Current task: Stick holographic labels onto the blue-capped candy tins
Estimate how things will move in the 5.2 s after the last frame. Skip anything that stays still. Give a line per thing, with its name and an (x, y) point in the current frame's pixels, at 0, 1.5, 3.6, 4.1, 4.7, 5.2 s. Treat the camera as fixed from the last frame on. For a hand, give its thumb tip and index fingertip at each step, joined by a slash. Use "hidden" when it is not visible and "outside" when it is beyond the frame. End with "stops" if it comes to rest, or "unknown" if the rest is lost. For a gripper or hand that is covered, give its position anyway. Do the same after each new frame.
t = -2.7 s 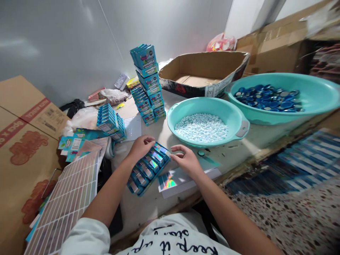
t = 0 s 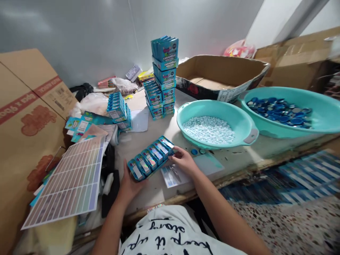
blue display tray of candy tins: (151, 158) (156, 160) (151, 80) stops
blue display tray of candy tins: (116, 107) (116, 107) (117, 104) (114, 108) (125, 138) (136, 156)
narrow holographic label backing sheet: (183, 172) (183, 172) (183, 172) (183, 172) (183, 172) (181, 150)
small holographic label: (168, 143) (188, 175) hidden hidden hidden hidden
left hand: (147, 179)/(126, 159) (120, 162)/(115, 148) (127, 109)/(104, 106) (122, 113)/(103, 111) (131, 154)/(110, 145) (130, 181)/(111, 167)
right hand: (168, 156)/(169, 150) (191, 162)/(166, 164) unknown

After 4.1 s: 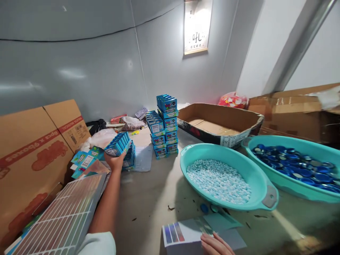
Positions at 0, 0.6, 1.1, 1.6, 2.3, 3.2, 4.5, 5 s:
blue display tray of candy tins: (118, 145) (123, 182) (132, 206) (132, 206) (132, 206) (132, 206) (134, 202) (134, 210)
narrow holographic label backing sheet: (194, 229) (194, 229) (184, 207) (201, 218) (194, 244) (188, 242) stops
small holographic label: hidden hidden hidden hidden hidden outside (110, 212) (113, 234)
left hand: (126, 150)/(108, 147) (126, 203)/(106, 189) (120, 245)/(100, 220) (179, 203)/(185, 200) (171, 240)/(171, 235) outside (105, 207)/(103, 204) (107, 237)/(106, 242)

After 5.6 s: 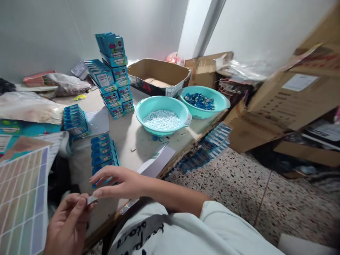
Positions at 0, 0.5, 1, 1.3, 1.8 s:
small holographic label: (91, 200) (90, 181) (98, 178) stops
left hand: (82, 199)/(78, 203) (80, 181)/(79, 187) (92, 178)/(91, 182) (90, 200)/(90, 199) (141, 175)/(140, 170)
right hand: (91, 198)/(90, 189) (96, 175)/(96, 173) (104, 173)/(102, 174) (131, 158)/(124, 157) (147, 175)/(143, 165)

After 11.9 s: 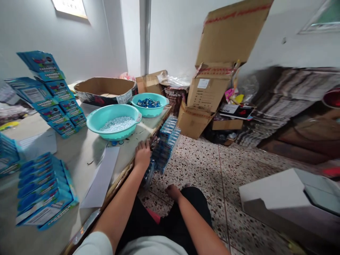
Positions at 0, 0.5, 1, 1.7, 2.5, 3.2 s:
narrow holographic label backing sheet: (101, 174) (101, 174) (101, 174) (101, 174) (108, 162) (104, 163)
left hand: (146, 150)/(146, 141) (148, 151)/(146, 141) (147, 150)/(146, 141) (151, 151)/(148, 140) (113, 177)/(111, 182) (117, 170)/(116, 171)

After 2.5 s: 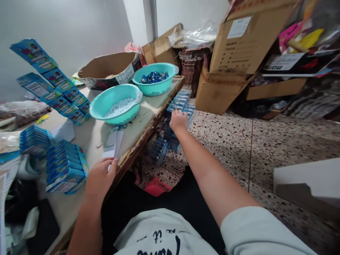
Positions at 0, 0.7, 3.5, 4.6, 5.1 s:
narrow holographic label backing sheet: (112, 147) (111, 147) hidden (127, 131) (121, 140)
left hand: (115, 160)/(115, 163) (121, 153)/(122, 153) unknown
right hand: (173, 116)/(172, 111) (176, 118)/(172, 113) (195, 150)/(197, 151) unknown

